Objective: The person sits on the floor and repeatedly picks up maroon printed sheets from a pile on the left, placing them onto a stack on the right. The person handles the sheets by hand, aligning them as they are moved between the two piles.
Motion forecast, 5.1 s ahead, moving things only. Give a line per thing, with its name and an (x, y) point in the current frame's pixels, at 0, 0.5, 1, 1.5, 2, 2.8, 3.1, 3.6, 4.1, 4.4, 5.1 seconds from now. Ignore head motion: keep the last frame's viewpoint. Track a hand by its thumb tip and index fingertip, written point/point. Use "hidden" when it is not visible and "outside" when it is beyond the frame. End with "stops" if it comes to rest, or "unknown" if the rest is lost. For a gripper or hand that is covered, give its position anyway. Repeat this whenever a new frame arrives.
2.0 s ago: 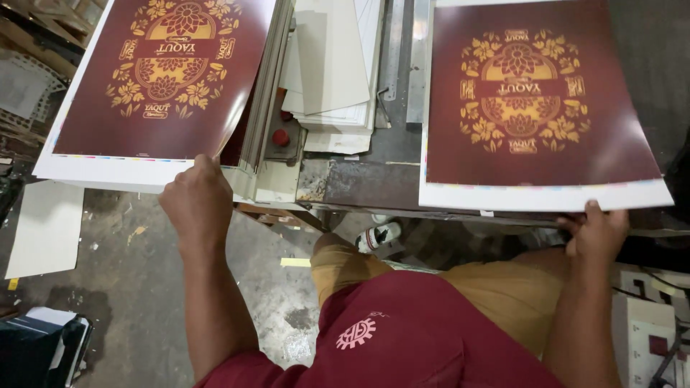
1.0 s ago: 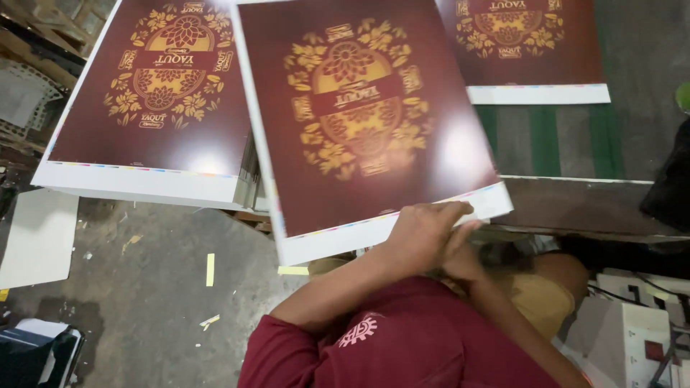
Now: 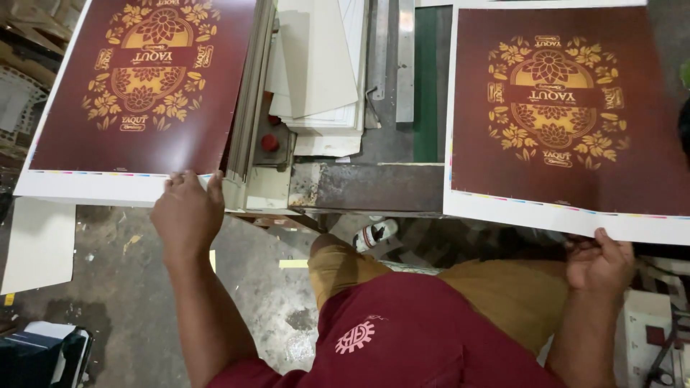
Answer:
maroon printed sheet: (555, 102) (518, 76) (465, 4) (465, 4) (465, 4) hidden hidden hidden hidden hidden hidden
maroon printed sheet: (153, 63) (147, 66) (145, 88) (316, 102) (475, 91) (511, 73) (505, 51) outside outside outside hidden
maroon printed sheet: hidden hidden (140, 67) (140, 67) (140, 67) (145, 62) (136, 62) (133, 69) (285, 86) (405, 62) (518, 73)
left hand: (215, 172)/(192, 182) (199, 166)/(191, 187) (250, 177)/(242, 193) (441, 213)/(426, 213) (257, 160)/(214, 148) (201, 160)/(197, 182) (200, 165)/(197, 185) (194, 167)/(189, 186) (397, 173)/(384, 186) (420, 204)/(408, 194) (223, 185)/(170, 181)
right hand: (598, 229)/(603, 218) (553, 168)/(556, 159) (510, 184)/(510, 171) (428, 221)/(427, 203) (567, 208)/(570, 198) (605, 178)/(616, 162) (603, 142)/(608, 131) (565, 86)/(571, 80) (394, 227)/(387, 194) (461, 192)/(453, 190) (602, 193)/(599, 184)

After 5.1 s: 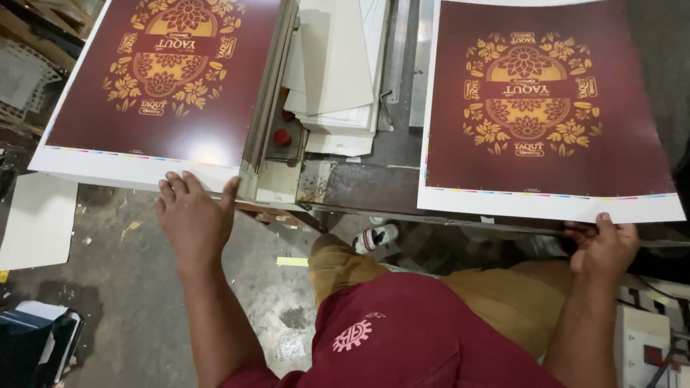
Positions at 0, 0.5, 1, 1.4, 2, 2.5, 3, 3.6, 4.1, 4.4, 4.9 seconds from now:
maroon printed sheet: (528, 92) (495, 79) (526, 43) outside outside outside hidden hidden hidden hidden hidden
maroon printed sheet: (172, 52) (172, 52) (187, 22) outside outside (394, 16) (545, 46) outside outside outside hidden
maroon printed sheet: hidden hidden hidden hidden outside outside outside outside outside (335, 21) (524, 69)
left hand: (233, 182)/(181, 173) (238, 189)/(210, 179) (214, 179)/(211, 191) (217, 190)/(213, 201) (280, 149)/(280, 146) (409, 148)/(407, 133) (246, 168)/(203, 156) (217, 169)/(216, 182) (296, 128)/(299, 130) (419, 168)/(416, 141) (253, 179)/(207, 168)
right hand: (604, 214)/(601, 205) (564, 184)/(563, 175) (585, 142)/(587, 132) (582, 53)/(581, 48) (472, 95)/(471, 90) (481, 170)/(482, 160) (602, 157)/(612, 143) (570, 72)/(572, 65) (410, 156)/(406, 133) (403, 194)/(399, 181) (573, 181)/(577, 174)

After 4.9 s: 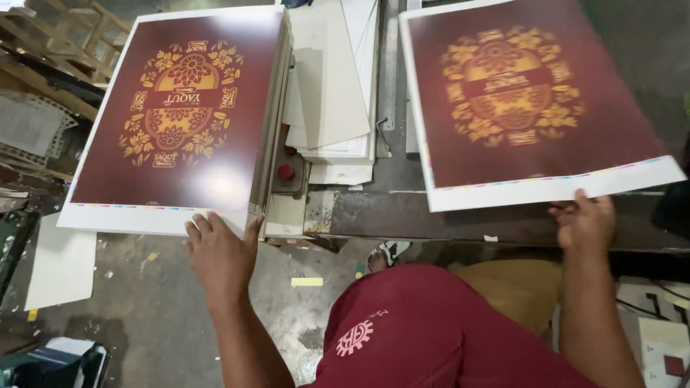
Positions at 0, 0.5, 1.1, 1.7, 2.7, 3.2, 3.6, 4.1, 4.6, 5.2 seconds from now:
maroon printed sheet: (512, 86) (506, 51) (505, 9) (505, 9) hidden hidden hidden hidden hidden hidden
maroon printed sheet: (181, 102) (174, 105) (197, 99) (382, 117) (506, 61) (524, 1) (524, 1) hidden hidden hidden
maroon printed sheet: hidden hidden (111, 141) (111, 141) (187, 108) (304, 108) (387, 111) (536, 113) (550, 101) (585, 45)
maroon printed sheet: hidden hidden hidden hidden hidden (162, 110) (162, 110) (162, 110) (244, 94) (302, 100)
left hand: (255, 220)/(210, 214) (220, 234)/(222, 237) (260, 213)/(259, 221) (387, 210)/(379, 208) (216, 214)/(214, 229) (362, 218)/(362, 207) (434, 222)/(426, 207) (247, 221)/(199, 215) (237, 223)/(230, 236) (284, 218)/(281, 219)
right hand: (576, 189)/(578, 181) (552, 136)/(553, 131) (483, 162)/(482, 151) (490, 205)/(491, 194) (564, 140)/(564, 134) (440, 220)/(438, 207) (461, 215)/(455, 210) (591, 237)/(597, 225) (582, 216)/(586, 209) (523, 208)/(522, 196)

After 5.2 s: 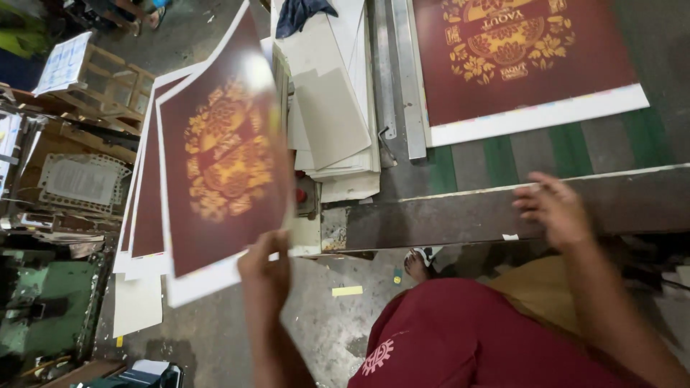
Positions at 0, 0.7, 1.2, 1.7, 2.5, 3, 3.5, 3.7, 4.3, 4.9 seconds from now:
maroon printed sheet: (226, 151) (403, 107) (507, 93) (504, 90) (475, 32) (475, 32) (475, 32) hidden hidden hidden
maroon printed sheet: (149, 194) (149, 194) (149, 194) (188, 145) (233, 163) (373, 126) (451, 100) (460, 99) (425, 105) (422, 83)
left hand: (285, 235)/(283, 237) (398, 206)/(389, 194) (284, 228)/(238, 223) (247, 228)/(245, 244) (336, 224)/(329, 233) (462, 235)/(446, 227) (276, 210)/(263, 201) (260, 215)/(229, 207) (236, 223)/(233, 236) (213, 227)/(216, 241)
right hand: (534, 186)/(533, 174) (507, 198)/(507, 191) (612, 197)/(616, 186) (603, 187)/(606, 176) (493, 196)/(490, 182) (464, 226)/(462, 218) (562, 193)/(557, 188) (581, 189)/(581, 177) (539, 185)/(534, 182) (538, 156)/(538, 150)

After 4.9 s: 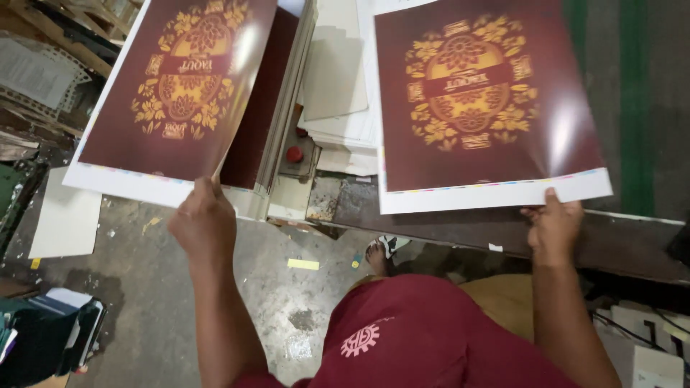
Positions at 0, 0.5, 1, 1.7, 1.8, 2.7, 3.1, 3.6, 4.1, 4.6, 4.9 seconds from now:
maroon printed sheet: (469, 84) (534, 0) outside outside outside hidden hidden hidden hidden hidden hidden
maroon printed sheet: (189, 70) (190, 59) (188, 49) outside outside outside outside outside outside hidden hidden
maroon printed sheet: (257, 119) (257, 119) (257, 119) (257, 119) (257, 119) (257, 119) (190, 62) (317, 33) (493, 80) (554, 51) (536, 3)
maroon printed sheet: hidden hidden hidden hidden hidden hidden hidden (164, 61) (164, 61) (164, 61) (176, 46)
left hand: (214, 179)/(213, 194) (228, 188)/(224, 203) (230, 187)/(227, 192) (448, 153)/(453, 132) (453, 153)/(450, 129) (254, 189)/(218, 183) (215, 181)/(208, 194) (414, 154)/(409, 153) (283, 180)/(262, 166) (243, 200)/(213, 196) (229, 200)/(226, 214)
right hand: (551, 187)/(552, 181) (589, 94)/(595, 86) (590, 5)/(593, 2) (423, 182)/(425, 153) (478, 160)/(478, 148) (592, 61)/(593, 56) (553, 114)/(560, 104) (408, 212)/(401, 179) (555, 195)/(556, 186) (599, 165)/(596, 161) (574, 101)/(570, 98)

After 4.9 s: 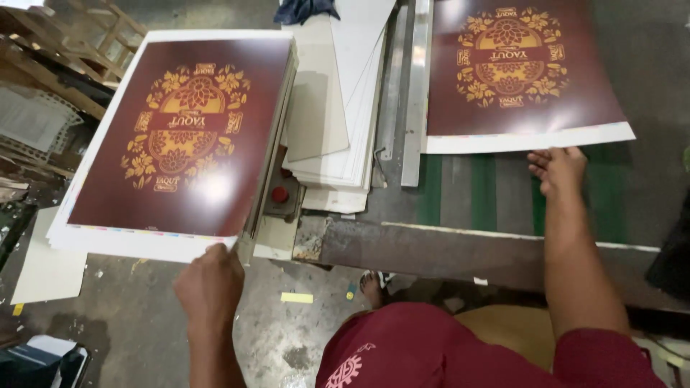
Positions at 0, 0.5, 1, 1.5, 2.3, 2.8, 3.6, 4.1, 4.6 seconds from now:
maroon printed sheet: (511, 59) (513, 17) (513, 17) hidden hidden hidden hidden hidden hidden
maroon printed sheet: (185, 124) (206, 93) (351, 105) (498, 113) (533, 109) (528, 55) (557, 8) hidden hidden
maroon printed sheet: hidden hidden (196, 118) (201, 161) (222, 127) (250, 126) (394, 94) (551, 147) (527, 94)
left hand: (225, 248)/(222, 262) (250, 222)/(250, 226) (418, 251)/(408, 231) (256, 253)/(217, 225) (254, 253)/(238, 235) (259, 247)/(256, 237) (464, 214)/(463, 195) (341, 265)/(307, 227) (296, 260)/(294, 243)
right hand: (552, 144)/(548, 141) (488, 173)/(487, 165) (427, 242)/(426, 238) (616, 227)/(609, 223) (614, 218)/(616, 207) (577, 134)/(576, 129) (465, 209)/(457, 197) (590, 262)/(595, 249) (538, 186)/(532, 181)

